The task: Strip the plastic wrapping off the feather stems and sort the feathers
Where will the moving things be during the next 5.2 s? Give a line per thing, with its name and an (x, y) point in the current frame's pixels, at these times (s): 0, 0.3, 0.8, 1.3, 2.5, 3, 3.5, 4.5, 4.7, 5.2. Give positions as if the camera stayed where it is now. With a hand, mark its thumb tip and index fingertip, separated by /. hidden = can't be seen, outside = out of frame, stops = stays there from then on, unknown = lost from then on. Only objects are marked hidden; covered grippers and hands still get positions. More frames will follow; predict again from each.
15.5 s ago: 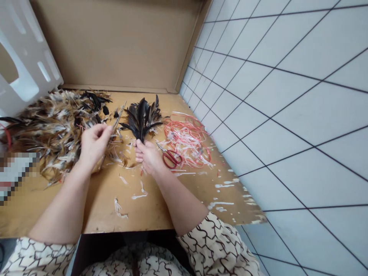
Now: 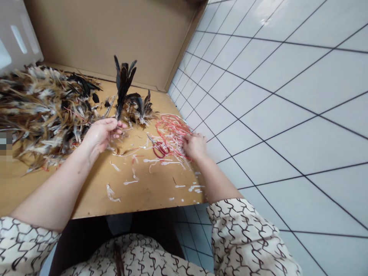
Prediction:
bunch of black feathers: (123, 84) (122, 83) (123, 83) (121, 81) (122, 83) (121, 81) (121, 82) (137, 98) (140, 101) (143, 106)
white plastic tying strip: hidden hidden hidden hidden hidden hidden (173, 138) (130, 141) (133, 141) (137, 137)
left hand: (120, 123)/(120, 124) (119, 123)/(120, 124) (118, 123)/(120, 125) (118, 122)/(119, 123) (119, 123)/(120, 124) (117, 122)/(118, 124) (118, 122)/(119, 124) (129, 126)/(127, 130) (130, 129)/(128, 133) (129, 131)/(126, 135)
right hand: (184, 139)/(181, 141) (180, 138)/(178, 142) (186, 121)/(189, 122) (174, 128)/(177, 130) (182, 121)/(185, 125) (177, 123)/(183, 131) (167, 134)/(172, 139) (127, 137)/(130, 139) (130, 135)/(134, 137) (135, 131)/(138, 132)

